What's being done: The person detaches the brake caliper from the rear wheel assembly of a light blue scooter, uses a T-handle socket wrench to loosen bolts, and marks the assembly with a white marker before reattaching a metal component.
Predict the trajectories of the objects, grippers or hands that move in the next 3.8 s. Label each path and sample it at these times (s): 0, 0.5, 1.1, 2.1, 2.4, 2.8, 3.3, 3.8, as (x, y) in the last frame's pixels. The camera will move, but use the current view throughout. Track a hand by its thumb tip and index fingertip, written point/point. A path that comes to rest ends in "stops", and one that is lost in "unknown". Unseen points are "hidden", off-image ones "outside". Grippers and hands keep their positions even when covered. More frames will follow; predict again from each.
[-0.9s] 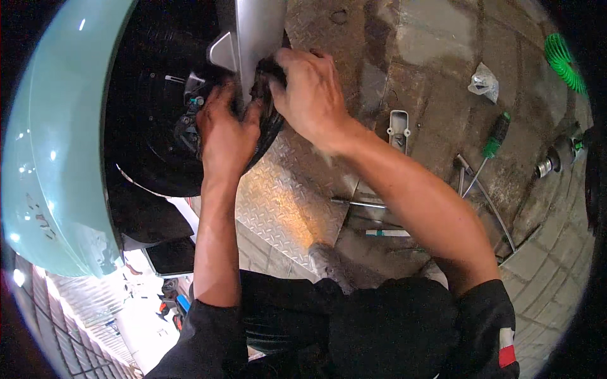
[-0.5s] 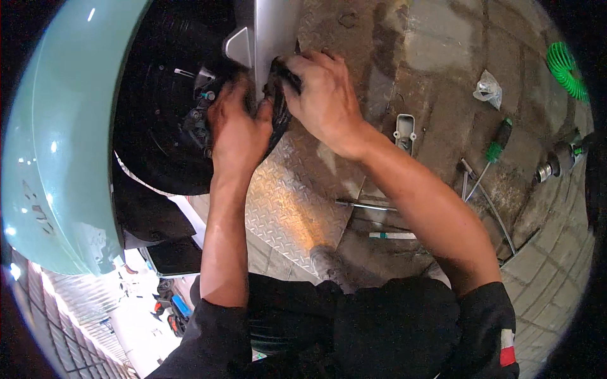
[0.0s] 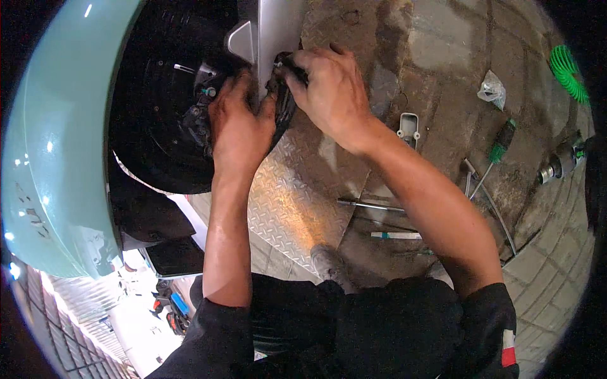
black-handled pliers: (294, 70) (287, 65) (293, 68) (305, 63) (295, 70) (339, 89) (442, 205) (420, 244)
chrome T-handle socket wrench: (383, 208) (383, 208) (383, 208) (383, 208) (383, 208) (383, 208) (383, 208) (388, 108)
left hand: (270, 97)/(246, 73) (269, 97)/(247, 73) (266, 98)/(240, 74) (270, 98)/(244, 73) (271, 98)/(246, 72) (271, 94)/(247, 70) (338, 156)/(282, 154) (332, 73)/(350, 66)
right hand: (290, 75)/(293, 63) (282, 70)/(295, 67) (283, 75)/(295, 59) (299, 69)/(309, 55) (292, 75)/(293, 54) (332, 101)/(346, 94) (441, 217)/(438, 201) (482, 155)/(473, 122)

